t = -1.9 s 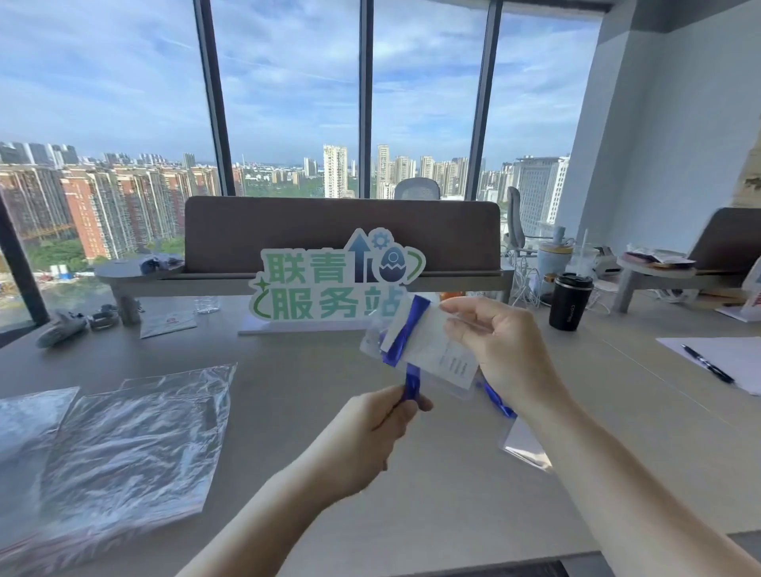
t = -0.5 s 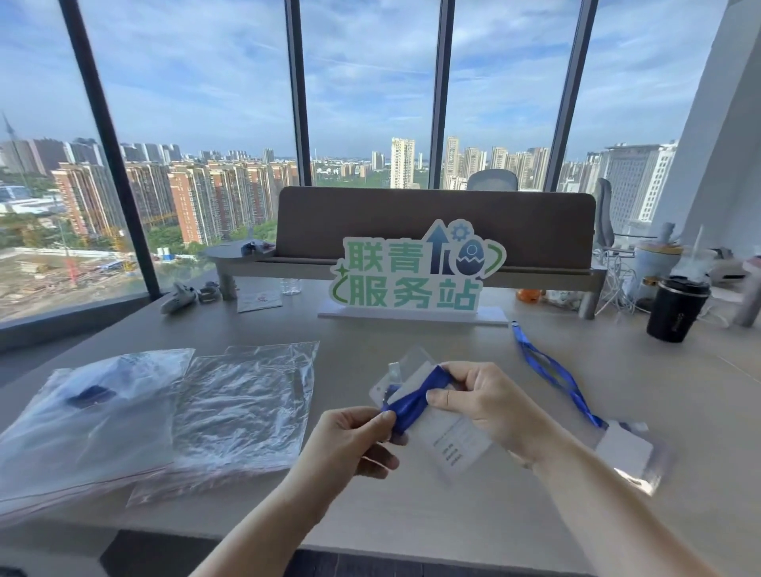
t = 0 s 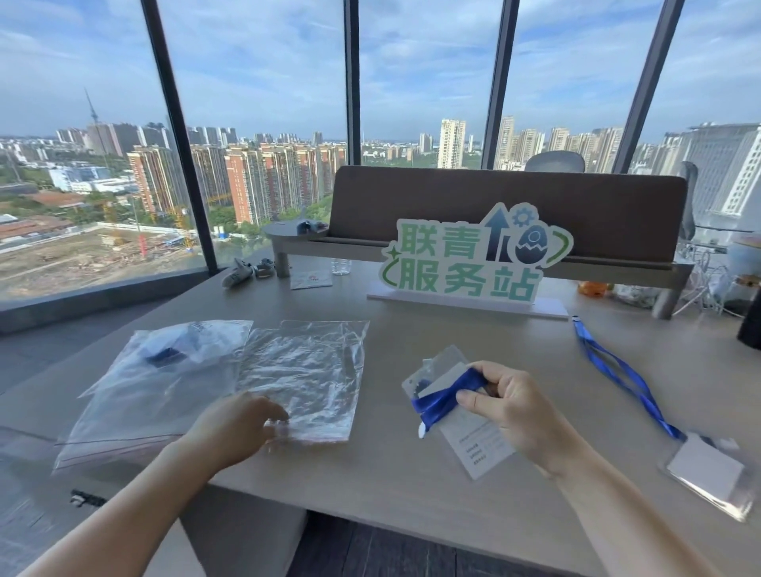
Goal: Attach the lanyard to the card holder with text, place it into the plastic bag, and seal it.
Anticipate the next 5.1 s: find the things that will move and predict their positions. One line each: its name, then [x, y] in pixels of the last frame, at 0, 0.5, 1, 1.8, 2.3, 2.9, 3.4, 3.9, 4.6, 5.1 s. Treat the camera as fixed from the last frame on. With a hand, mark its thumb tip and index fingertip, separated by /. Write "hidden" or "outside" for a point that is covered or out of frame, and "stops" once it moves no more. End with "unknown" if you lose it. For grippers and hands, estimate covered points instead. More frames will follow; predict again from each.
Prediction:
printed card holder with blue lanyard: [461, 412] [478, 412] [482, 452] [431, 427] [452, 387] [496, 469] [485, 454] [466, 461] [394, 435] [251, 363]
clear zip bag: [307, 378] [373, 406] [417, 395] [408, 401] [445, 368] [518, 381] [532, 394] [496, 384] [414, 358] [255, 302]
left hand: [277, 423]/[293, 413] [397, 432]/[414, 428] [435, 421]/[450, 415] [434, 465]/[446, 425] [392, 348]/[401, 352] [459, 250]/[462, 245] [495, 239]/[493, 247] [460, 236]/[462, 248] [330, 235]/[332, 247] [174, 202]/[177, 200]
right hand: [459, 394]/[446, 388] [479, 398]/[469, 386] [477, 440]/[474, 439] [491, 417]/[496, 408] [515, 340]/[507, 339] [575, 234]/[583, 202] [491, 239]/[493, 241] [507, 247]/[508, 258] [529, 269]/[530, 285] [324, 180]/[322, 190]

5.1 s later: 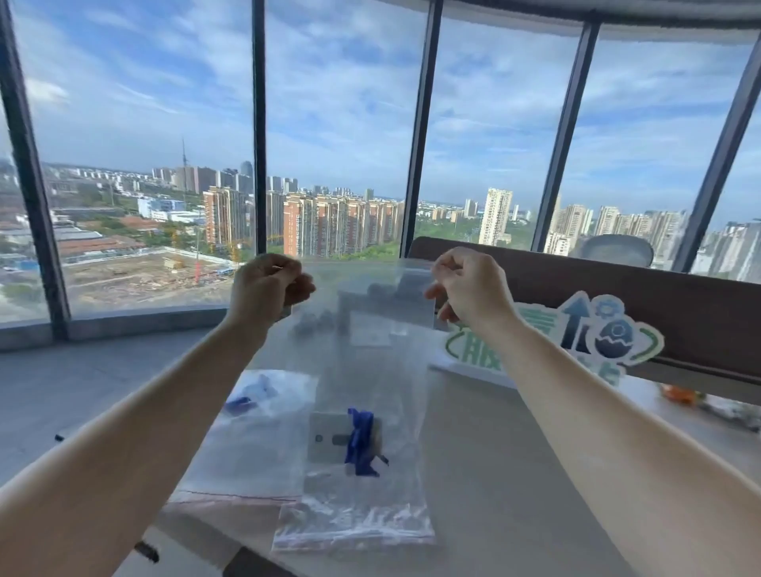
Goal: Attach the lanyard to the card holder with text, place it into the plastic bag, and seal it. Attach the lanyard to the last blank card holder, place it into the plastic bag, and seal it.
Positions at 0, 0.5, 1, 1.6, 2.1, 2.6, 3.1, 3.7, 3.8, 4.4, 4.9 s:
printed card holder with blue lanyard: [347, 440] [264, 379] [277, 392] hidden hidden hidden hidden hidden hidden hidden hidden
blank card holder with blue lanyard: outside outside outside outside outside outside outside outside outside outside [666, 540]
clear zip bag: [357, 375] [244, 389] [245, 438] hidden hidden hidden hidden hidden hidden hidden hidden
left hand: [297, 268]/[302, 268] [183, 369]/[191, 386] [362, 470]/[355, 485] outside outside outside outside outside/[757, 574] [759, 542]/outside [675, 498]/[703, 477] [585, 526]/[599, 528]
right hand: [438, 264]/[433, 274] [315, 392]/[309, 401] [489, 488]/[488, 489] outside outside outside outside outside outside [717, 461]/[709, 447] [629, 496]/[617, 488]

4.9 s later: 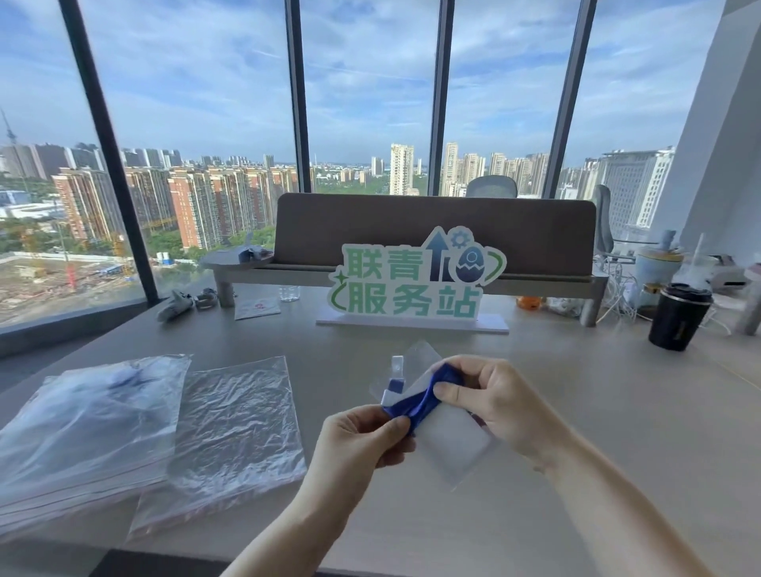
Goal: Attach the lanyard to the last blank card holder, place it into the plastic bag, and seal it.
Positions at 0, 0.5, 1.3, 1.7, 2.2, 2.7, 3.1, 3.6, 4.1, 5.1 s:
blank card holder with blue lanyard: [438, 413] [394, 442] [405, 482] [382, 459] [348, 454] [357, 408] [406, 471] [380, 468] [366, 494] [283, 468]
clear zip bag: [232, 434] [239, 422] [331, 429] [327, 429] [334, 430] [372, 351] [420, 378] [422, 396] [401, 404] [325, 373]
left hand: [405, 422]/[415, 421] [236, 482]/[238, 481] [370, 438]/[370, 459] [370, 449]/[380, 445] [330, 511]/[335, 492] [317, 304]/[311, 272] [338, 261]/[340, 258] [377, 258]/[378, 260] [378, 266]/[379, 272] [226, 243]/[227, 244]
right hand: [435, 388]/[425, 384] [397, 417]/[388, 418] [401, 464]/[402, 470] [412, 458]/[390, 457] [428, 446]/[417, 436] [454, 270]/[446, 267] [484, 236]/[482, 234] [395, 251]/[402, 261] [386, 257]/[391, 271] [433, 281]/[434, 296]

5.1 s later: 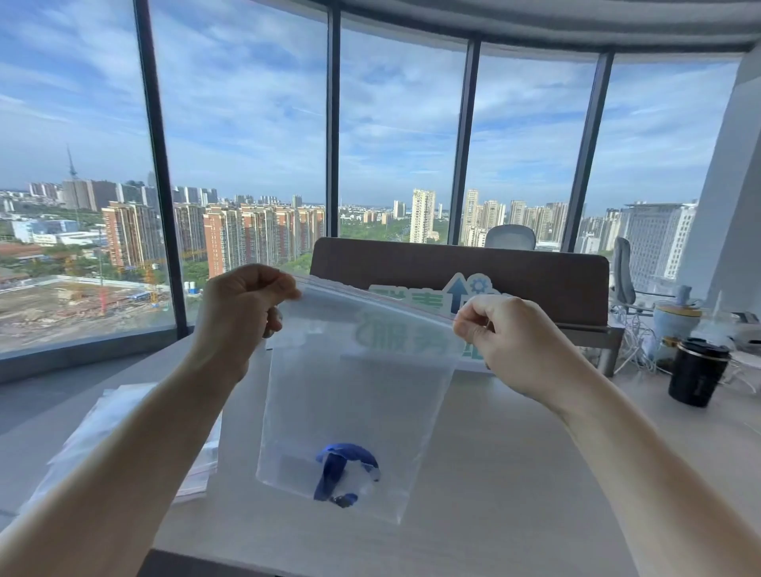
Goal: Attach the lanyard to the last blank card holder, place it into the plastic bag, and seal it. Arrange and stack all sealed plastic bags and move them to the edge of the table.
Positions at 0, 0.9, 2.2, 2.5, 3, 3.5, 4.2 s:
blank card holder with blue lanyard: [327, 471] [184, 300] hidden hidden hidden hidden hidden
clear zip bag: [357, 399] [174, 280] hidden hidden hidden hidden hidden
stack of filled zip bags: [119, 440] [119, 440] [191, 413] [264, 356] [487, 246] outside outside
left hand: [291, 283]/[294, 284] [66, 213]/[89, 241] [162, 409]/[169, 412] [249, 334]/[259, 329] [463, 229]/[474, 226] outside outside
right hand: [456, 322]/[457, 335] [241, 254]/[244, 263] [220, 426]/[225, 430] [302, 371]/[292, 375] [512, 261]/[508, 263] outside outside

